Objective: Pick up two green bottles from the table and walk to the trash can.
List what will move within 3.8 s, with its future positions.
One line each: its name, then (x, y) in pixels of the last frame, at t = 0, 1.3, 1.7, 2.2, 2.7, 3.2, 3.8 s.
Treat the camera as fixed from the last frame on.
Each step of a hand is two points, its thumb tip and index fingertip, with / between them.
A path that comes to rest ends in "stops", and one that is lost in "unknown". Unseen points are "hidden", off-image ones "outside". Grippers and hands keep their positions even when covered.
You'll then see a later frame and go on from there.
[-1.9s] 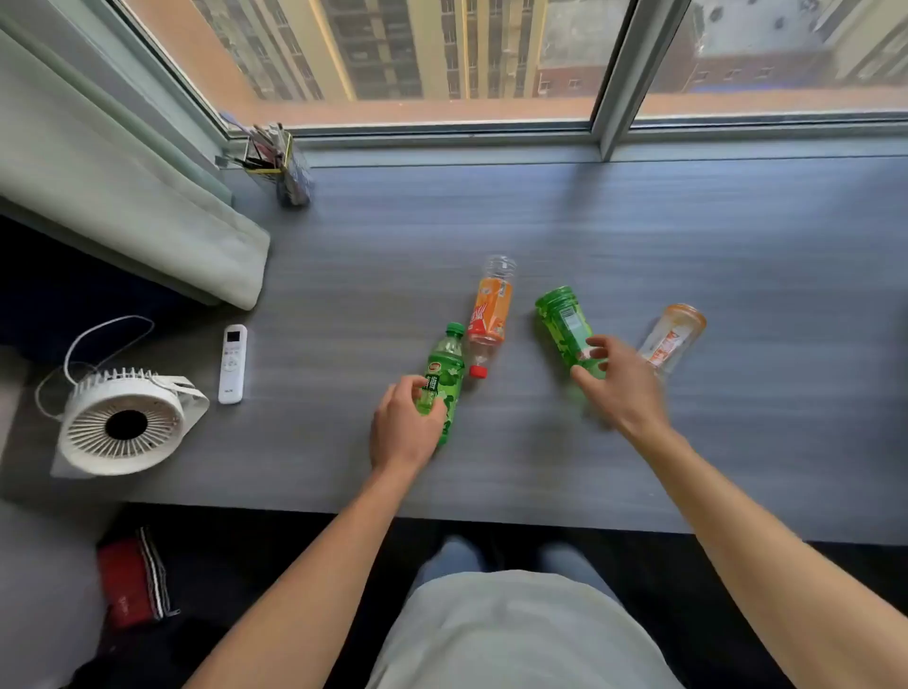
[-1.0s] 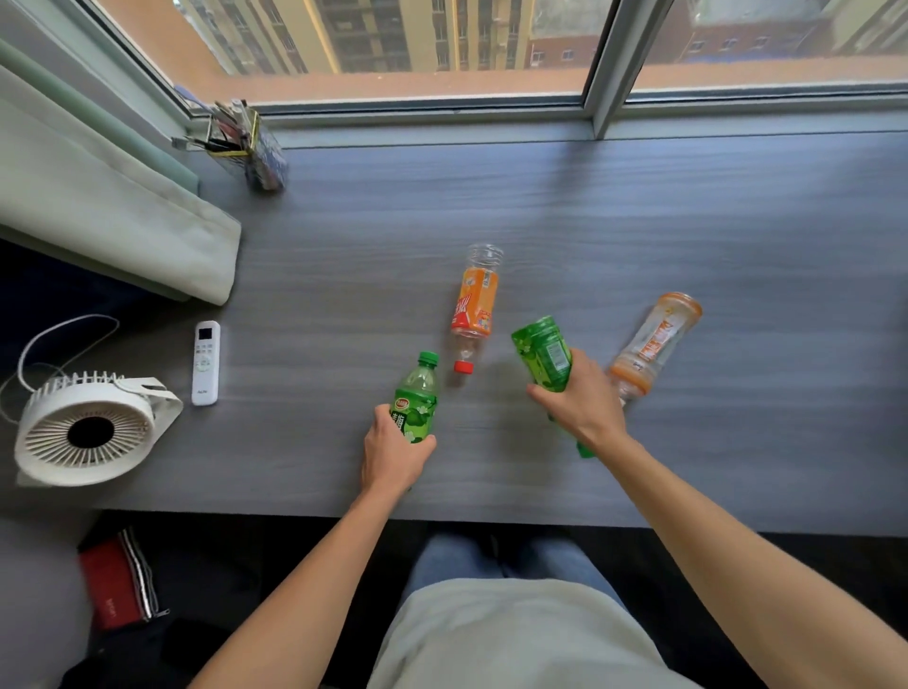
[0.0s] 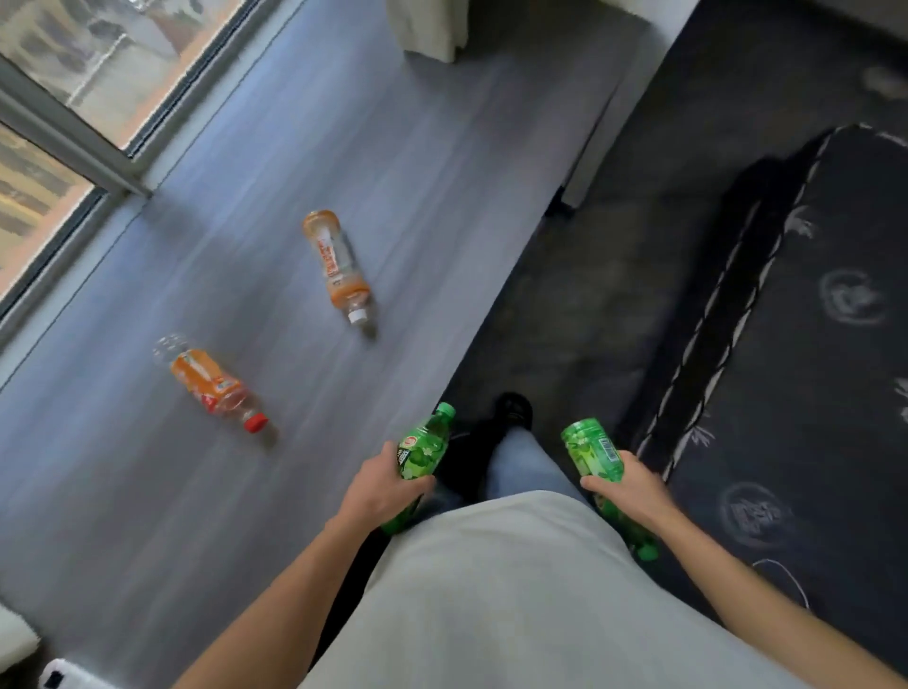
green bottle with dark logo label: (417, 463) (630, 189) (736, 91) (729, 47) outside outside outside
green bottle with barcode label: (607, 480) (814, 275) (862, 253) outside outside outside outside
left hand: (436, 480)/(407, 459) (648, 196)/(618, 187) (756, 97)/(722, 92) (754, 50)/(711, 49) outside outside outside
right hand: (582, 482)/(603, 468) (792, 262)/(796, 277) (844, 249)/(844, 262) outside outside outside outside

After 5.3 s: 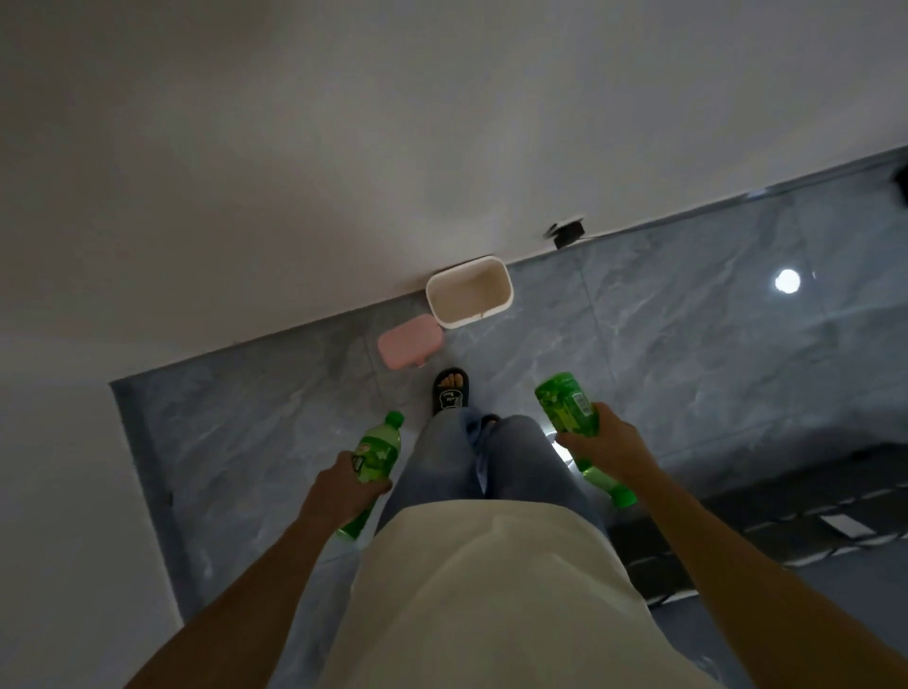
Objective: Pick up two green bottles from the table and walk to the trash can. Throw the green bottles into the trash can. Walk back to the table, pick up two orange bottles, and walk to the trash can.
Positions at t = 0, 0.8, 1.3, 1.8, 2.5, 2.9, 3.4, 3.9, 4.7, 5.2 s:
green bottle with dark logo label: (369, 472) (432, 336) (435, 311) (436, 305) (471, 289) (468, 303) (460, 292) (460, 292) (460, 292) hidden
green bottle with barcode label: (582, 435) (491, 299) (465, 304) (465, 306) hidden hidden (468, 307) (468, 307) (468, 307) hidden
left hand: (394, 484)/(357, 463) (446, 342)/(426, 340) (448, 319)/(433, 310) (449, 313)/(431, 300) (473, 297)/(467, 273) (476, 309)/(470, 290) (461, 306)/(463, 306) (431, 410)/(431, 417) (481, 682)/(492, 673) outside
right hand: (557, 437)/(582, 417) (487, 315)/(493, 292) (463, 311)/(459, 298) (462, 313)/(461, 307) (494, 321)/(486, 314) (490, 319)/(483, 312) (492, 322)/(482, 311) (547, 392)/(544, 392) (415, 454)/(432, 454) (335, 503)/(347, 499)

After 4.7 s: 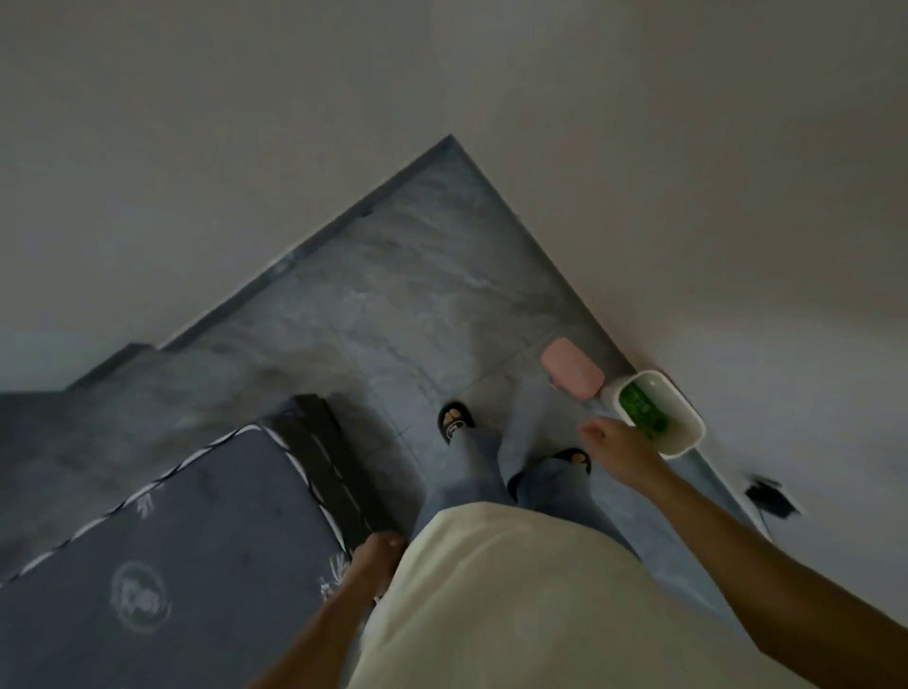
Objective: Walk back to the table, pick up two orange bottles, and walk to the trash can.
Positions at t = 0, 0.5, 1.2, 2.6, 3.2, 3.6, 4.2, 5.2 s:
left hand: (401, 551)/(406, 558) (302, 422)/(312, 425) (267, 422)/(278, 422) (30, 419)/(41, 410) outside outside outside outside
right hand: (586, 433)/(584, 446) (511, 374)/(512, 381) (283, 224)/(298, 233) outside outside outside outside outside

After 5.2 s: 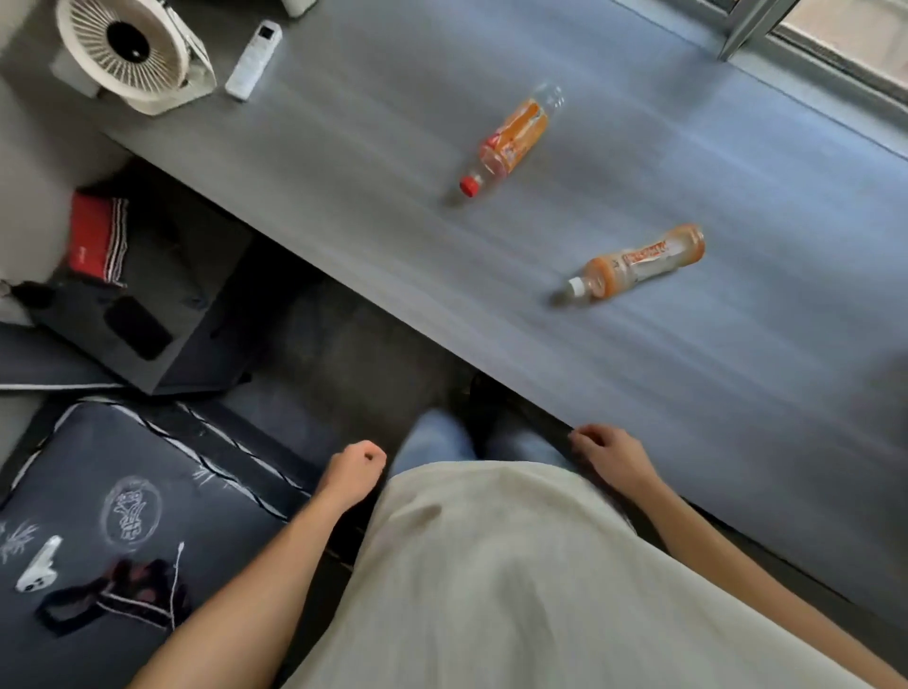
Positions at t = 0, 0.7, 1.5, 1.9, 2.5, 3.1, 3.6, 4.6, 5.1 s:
orange bottle with red cap: (514, 139) (514, 139) (517, 140) (478, 198) (429, 295) (554, 477) (584, 504) outside outside
pale orange bottle with white cap: (638, 263) (638, 263) (635, 260) (608, 313) (532, 462) (380, 621) outside outside outside
left hand: (377, 458)/(387, 466) (408, 253)/(415, 254) (527, 166)/(505, 129) (488, 218)/(480, 185) (414, 316)/(436, 291) (527, 483)/(563, 469) (568, 513)/(591, 492) outside outside
right hand: (576, 438)/(567, 445) (578, 326)/(588, 325) (620, 236)/(649, 267) (594, 300)/(618, 307) (522, 444)/(539, 454) (382, 599)/(375, 616) outside outside outside

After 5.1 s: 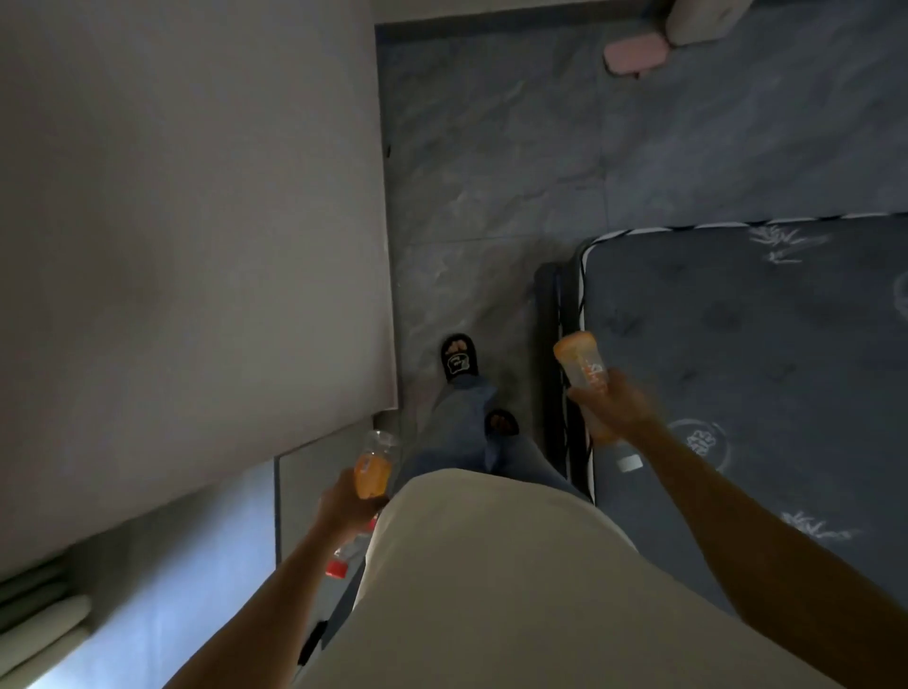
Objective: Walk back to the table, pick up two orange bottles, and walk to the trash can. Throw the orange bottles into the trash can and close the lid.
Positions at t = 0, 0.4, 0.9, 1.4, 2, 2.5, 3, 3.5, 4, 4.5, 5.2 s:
orange bottle with red cap: (365, 494) (373, 364) (445, 161) (451, 95) outside outside outside outside outside outside outside
pale orange bottle with white cap: (594, 393) (593, 329) (642, 270) (703, 78) (747, 125) (898, 73) outside outside outside outside outside
left hand: (386, 501)/(370, 499) (394, 359)/(369, 348) (468, 146)/(446, 134) (482, 77)/(462, 75) outside outside outside outside outside outside outside
right hand: (569, 390)/(596, 382) (567, 324)/(593, 322) (614, 261)/(640, 276) (686, 55)/(706, 87) (749, 91)/(755, 133) (893, 38)/(891, 83) outside outside outside outside outside

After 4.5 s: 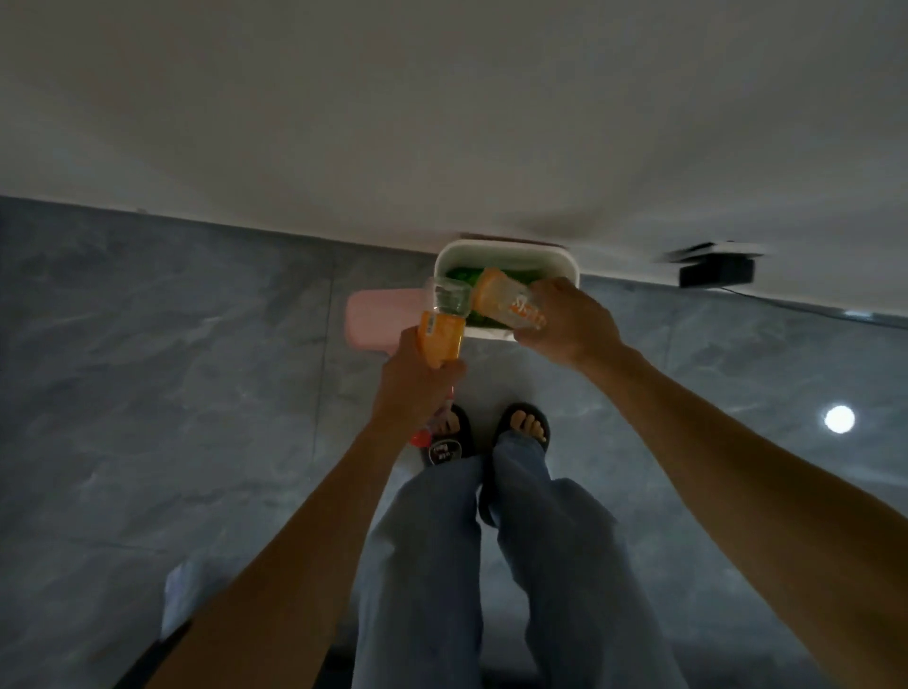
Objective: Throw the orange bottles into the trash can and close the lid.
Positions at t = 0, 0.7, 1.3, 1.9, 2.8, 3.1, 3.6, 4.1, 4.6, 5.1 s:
orange bottle with red cap: (438, 352) (458, 310) (512, 292) (501, 307) (499, 305) (499, 305) (499, 305) hidden hidden hidden
pale orange bottle with white cap: (525, 307) (511, 278) (497, 278) (482, 279) (482, 279) (482, 279) (482, 279) (482, 279) hidden hidden
pink trash can lid: (389, 320) (389, 320) (389, 320) (389, 320) (390, 320) (388, 343) (373, 373) (521, 295) (500, 300) (505, 289)
left hand: (464, 362)/(440, 336) (477, 322)/(453, 300) (511, 310)/(522, 267) (512, 312)/(515, 293) (373, 359)/(377, 354) (364, 381)/(373, 367) (360, 409)/(385, 386) (511, 335)/(536, 283) (498, 338)/(504, 309) (496, 332)/(504, 298)
right hand: (516, 332)/(532, 297) (494, 295)/(496, 268) (526, 344)/(520, 334) (525, 345)/(516, 329) (418, 350)/(412, 343) (417, 364)/(411, 361) (387, 420)/(393, 404) (512, 350)/(509, 345) (493, 351)/(493, 340) (491, 342)/(490, 336)

